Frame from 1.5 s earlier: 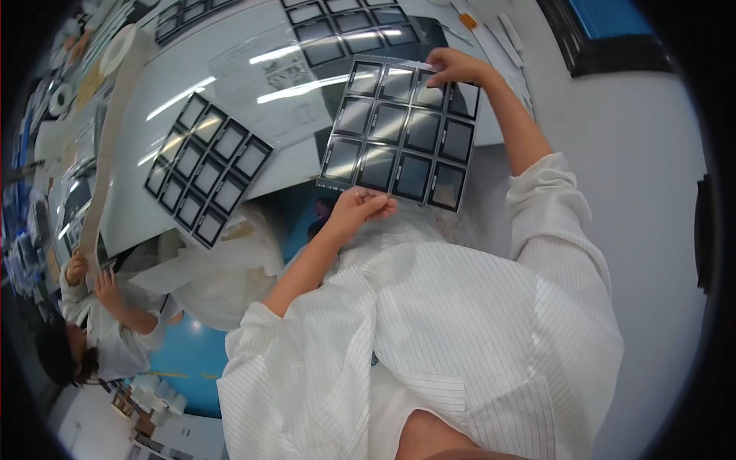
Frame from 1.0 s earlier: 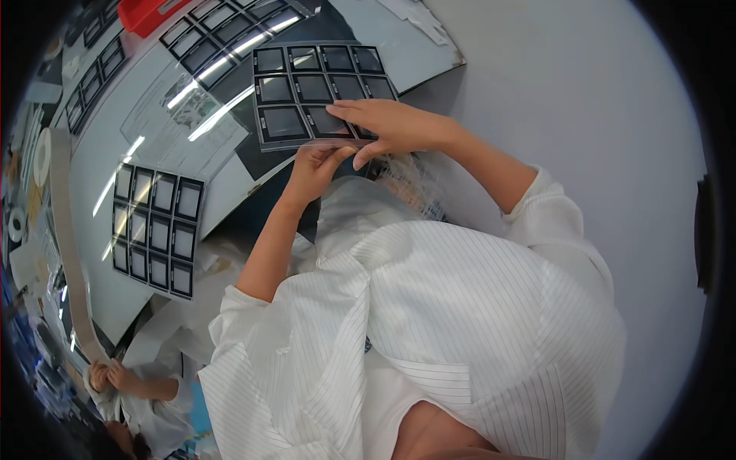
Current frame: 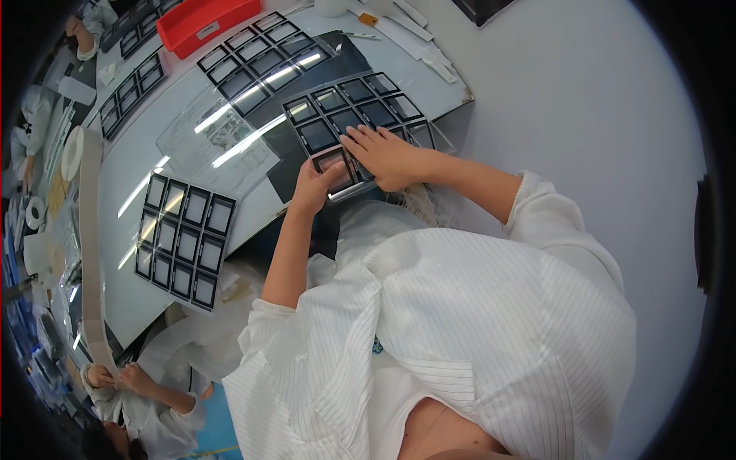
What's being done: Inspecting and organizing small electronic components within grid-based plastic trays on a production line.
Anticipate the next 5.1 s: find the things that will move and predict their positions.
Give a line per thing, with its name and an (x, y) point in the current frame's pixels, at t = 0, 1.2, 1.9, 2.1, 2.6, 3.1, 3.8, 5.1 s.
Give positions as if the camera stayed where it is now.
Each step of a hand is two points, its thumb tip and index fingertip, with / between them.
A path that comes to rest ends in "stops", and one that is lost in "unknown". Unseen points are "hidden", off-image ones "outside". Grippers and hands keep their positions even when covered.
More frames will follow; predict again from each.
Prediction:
clear sheet with black grid frames: (357, 129) (362, 142) (364, 160) (361, 156) (356, 173) (243, 230) (316, 166) (271, 60)
clear plastic edge trim: hidden hidden (395, 127) (412, 144) (405, 121) hidden hidden hidden
left hand: (342, 165)/(341, 153) (347, 173)/(349, 158) (343, 195)/(344, 172) (335, 161)/(336, 157) (318, 197)/(320, 172) (190, 255)/(202, 216) (288, 199)/(306, 156) (236, 109)/(237, 117)
right hand: (380, 165)/(349, 139) (402, 151)/(364, 143) (388, 136)/(359, 147) (395, 169)/(351, 168) (495, 86)/(418, 97) (553, 160)/(515, 152) (412, 159)/(415, 111) (296, 14)/(306, 16)

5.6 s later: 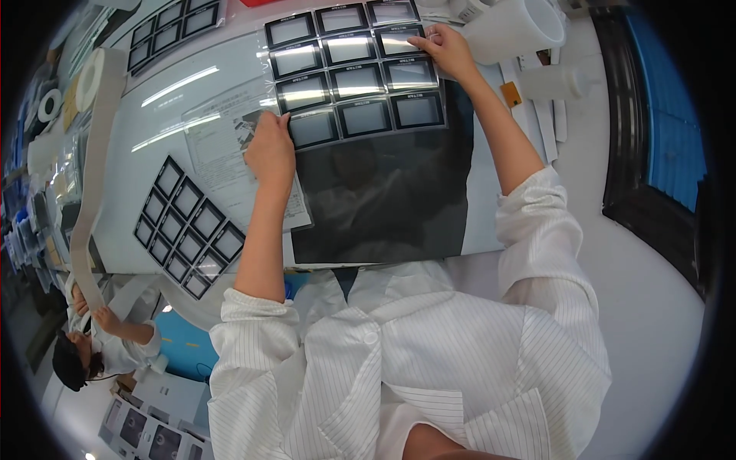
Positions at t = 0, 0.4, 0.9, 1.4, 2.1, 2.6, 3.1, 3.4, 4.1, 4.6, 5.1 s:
clear sheet with black grid frames: (187, 227) (187, 227) (187, 227) (187, 227) (188, 228) (295, 248) (375, 285) (393, 304) (384, 291) (385, 297) (382, 305)
left hand: (286, 115)/(276, 127) (287, 118)/(275, 128) (286, 118)/(274, 127) (286, 128)/(265, 122) (191, 279)/(190, 280) (264, 287)/(270, 280) (359, 281)/(360, 286) (373, 290)/(375, 293) (352, 287)/(362, 276) (347, 289)/(364, 263) (358, 274)/(365, 263)
right hand: (411, 41)/(424, 40) (412, 41)/(422, 39) (433, 82)/(435, 64) (423, 75)/(426, 52) (243, 221)/(247, 197) (392, 195)/(383, 170) (344, 319)/(358, 252) (391, 309)/(391, 266) (394, 321)/(380, 281) (402, 329)/(379, 283) (408, 347)/(378, 305)

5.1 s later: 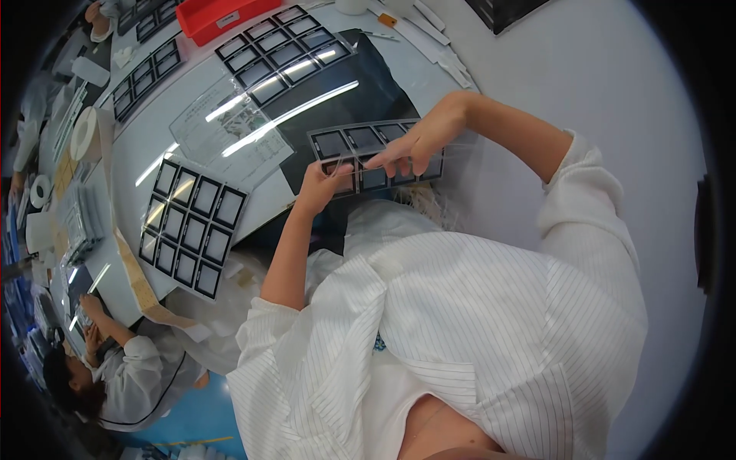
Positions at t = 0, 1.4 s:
clear sheet with black grid frames: (375, 155) (314, 175)
left hand: (350, 172)/(352, 166) (251, 193)/(270, 142)
right hand: (420, 167)/(374, 161) (412, 224)/(424, 202)

